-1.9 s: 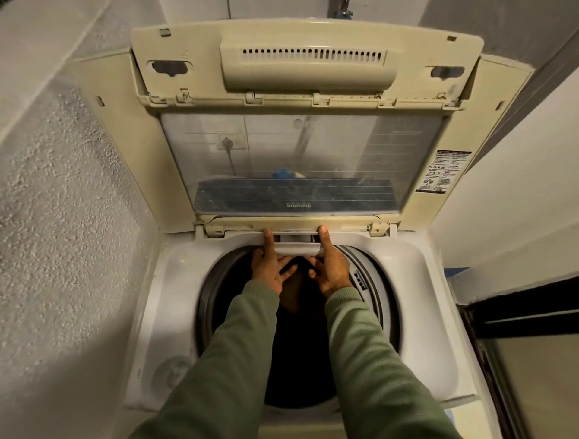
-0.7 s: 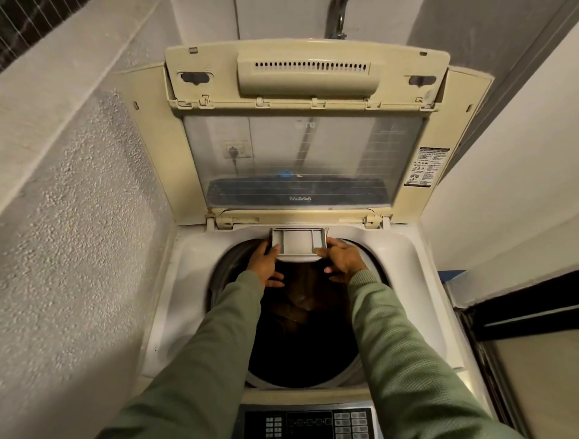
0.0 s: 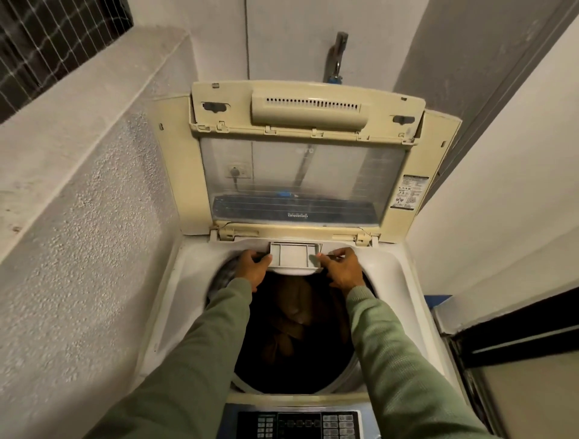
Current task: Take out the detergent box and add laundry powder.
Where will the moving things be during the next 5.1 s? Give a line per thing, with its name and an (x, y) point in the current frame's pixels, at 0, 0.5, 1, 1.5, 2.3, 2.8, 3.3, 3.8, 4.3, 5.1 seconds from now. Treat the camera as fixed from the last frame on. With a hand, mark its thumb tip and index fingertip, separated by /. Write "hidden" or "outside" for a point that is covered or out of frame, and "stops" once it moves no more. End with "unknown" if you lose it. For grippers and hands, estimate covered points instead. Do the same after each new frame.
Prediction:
clear plastic tub of purple laundry powder: hidden hidden outside outside outside outside outside (247, 327) (312, 281) (285, 267)
small green plastic scoop: hidden hidden outside outside outside outside outside (278, 304) (319, 262) (299, 270)
left hand: (269, 255)/(259, 253) (256, 264)/(249, 260) (193, 303)/(190, 288) outside unknown
right hand: (315, 253)/(331, 255) (273, 265)/(271, 262) (202, 266)/(198, 268) outside outside outside outside (276, 297)/(277, 289) (330, 272)/(328, 264) (311, 269)/(304, 266)

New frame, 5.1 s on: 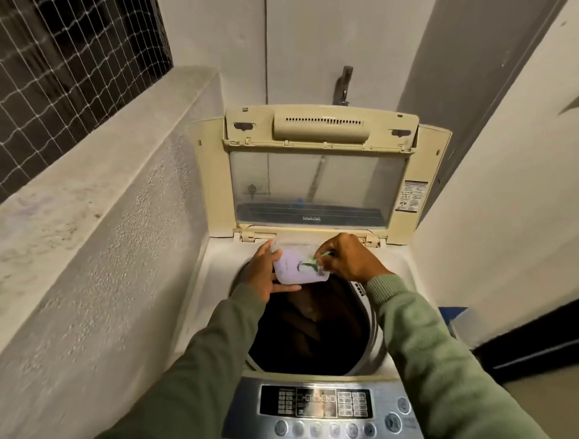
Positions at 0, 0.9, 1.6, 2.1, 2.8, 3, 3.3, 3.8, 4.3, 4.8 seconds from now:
clear plastic tub of purple laundry powder: (300, 262) (305, 269) (286, 276) (282, 287) (284, 286) (287, 282) (295, 275) (298, 271) (299, 276) (304, 277)
small green plastic scoop: (313, 262) (306, 274) (313, 251) (315, 252) (315, 248) (305, 251) (292, 258) (299, 254) (309, 259) (322, 276)
left hand: (280, 253)/(277, 241) (294, 261)/(286, 250) (271, 265)/(270, 258) (266, 278)/(271, 267) (268, 277)/(272, 265) (271, 271)/(274, 262) (278, 262)/(281, 256) (281, 259)/(280, 252) (283, 265)/(282, 257) (290, 265)/(288, 256)
right hand: (324, 260)/(318, 259) (318, 272)/(311, 271) (327, 250)/(321, 250) (327, 256)/(323, 252) (326, 251)/(324, 249) (316, 247)/(314, 245) (299, 261)/(297, 256) (308, 257)/(304, 254) (312, 249)/(309, 251) (324, 264)/(321, 265)

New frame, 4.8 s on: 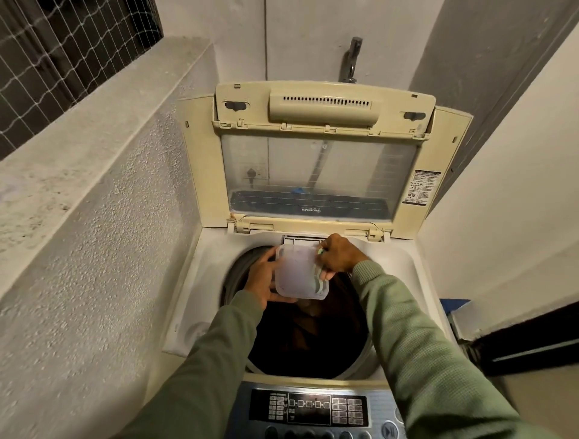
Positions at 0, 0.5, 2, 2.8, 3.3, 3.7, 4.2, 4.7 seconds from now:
clear plastic tub of purple laundry powder: (301, 272) (306, 267) (277, 275) (278, 275) (278, 273) (287, 266) (292, 266) (294, 264)
small green plastic scoop: (320, 272) (303, 269) (316, 248) (317, 246) (319, 242) (300, 250) (295, 251) (310, 255)
left hand: (286, 260)/(285, 250) (295, 256)/(288, 242) (262, 265)/(261, 255) (263, 264)/(262, 254) (263, 262)/(263, 254) (270, 255)/(271, 249) (273, 251)/(276, 248) (277, 251)/(276, 243)
right hand: (323, 260)/(320, 260) (310, 257)/(307, 261) (328, 246)/(325, 246) (327, 251)/(322, 247) (329, 247)/(324, 244) (315, 244)/(309, 243) (311, 248)/(303, 249) (318, 254)/(309, 254)

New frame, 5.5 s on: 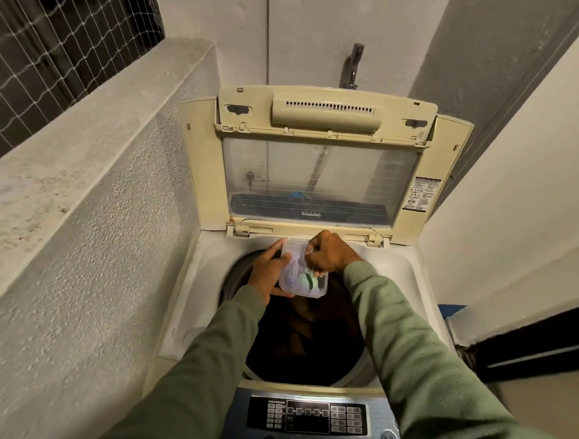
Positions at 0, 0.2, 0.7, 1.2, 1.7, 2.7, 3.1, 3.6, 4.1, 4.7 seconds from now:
clear plastic tub of purple laundry powder: (303, 269) (307, 268) (306, 265) (281, 269) (274, 277) (273, 278) (273, 277) (271, 275) (267, 265) (239, 238)
small green plastic scoop: (308, 278) (303, 273) (303, 270) (319, 249) (318, 248) (322, 256) (316, 253) (314, 250) (315, 238) (261, 233)
left hand: (289, 254)/(287, 241) (294, 254)/(290, 242) (298, 252)/(291, 238) (263, 252)/(265, 251) (259, 259)/(258, 257) (256, 260)/(257, 258) (256, 258)/(257, 257) (254, 258)/(254, 255) (249, 252)/(244, 247) (210, 230)/(209, 223)
right hand: (313, 253)/(310, 259) (314, 255)/(310, 261) (316, 265)/(312, 266) (336, 249)/(332, 248) (333, 252)/(331, 249) (335, 260)/(328, 255) (326, 257)/(320, 252) (323, 252)/(318, 249) (331, 232)/(325, 232) (269, 221)/(274, 221)

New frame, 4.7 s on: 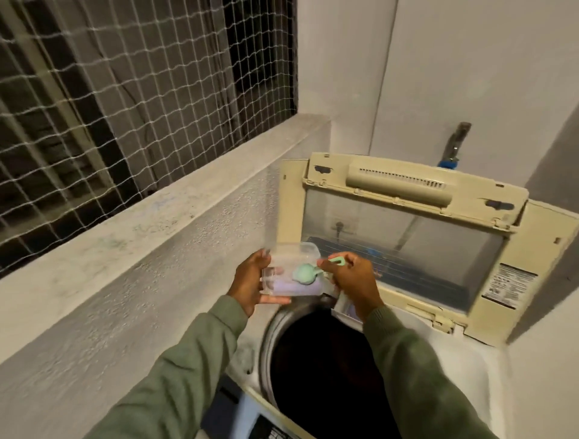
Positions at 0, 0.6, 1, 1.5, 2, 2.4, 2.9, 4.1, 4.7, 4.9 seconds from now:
clear plastic tub of purple laundry powder: (293, 270) (155, 220) (53, 262) (32, 279) (31, 279) (31, 279) (31, 279) hidden hidden hidden
small green plastic scoop: (312, 271) (182, 219) (84, 253) (61, 265) (65, 263) (65, 263) (65, 263) hidden hidden hidden
left hand: (271, 255)/(274, 250) (118, 210)/(134, 200) (2, 267)/(26, 258) outside outside (115, 292)/(111, 299) (272, 287)/(276, 287) (322, 306)/(325, 284) (332, 315)/(333, 277) (332, 315)/(334, 275)
right hand: (320, 262)/(326, 264) (180, 214)/(187, 216) (75, 250)/(85, 251) (46, 259)/(71, 265) (63, 261)/(86, 266) (164, 279)/(176, 278) (303, 295)/(306, 287) (376, 334)/(394, 317) (365, 319)/(397, 307) (368, 323)/(398, 306)

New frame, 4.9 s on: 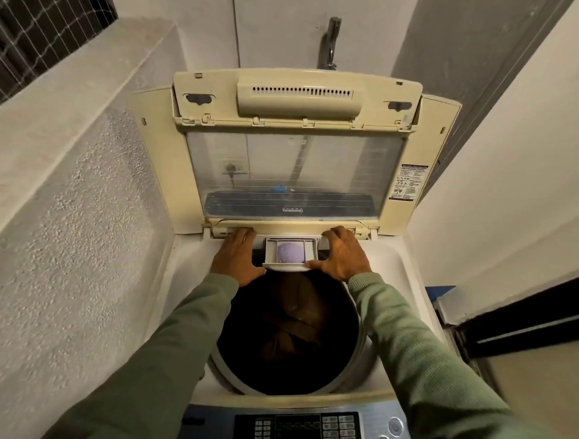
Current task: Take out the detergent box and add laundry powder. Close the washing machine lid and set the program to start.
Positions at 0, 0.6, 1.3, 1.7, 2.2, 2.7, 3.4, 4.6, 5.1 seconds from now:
left hand: (267, 269)/(253, 227) (272, 267)/(252, 227) (272, 260)/(252, 229) (271, 251)/(254, 227) (277, 258)/(269, 264) (273, 249)/(268, 258) (270, 245)/(270, 251) (270, 242)/(271, 246) (263, 230)/(269, 225)
right hand: (305, 263)/(324, 233) (309, 268)/(323, 234) (310, 264)/(324, 235) (311, 256)/(324, 234) (304, 260)/(314, 269) (306, 248)/(315, 259) (309, 248)/(308, 252) (317, 253)/(312, 253) (315, 231)/(307, 225)

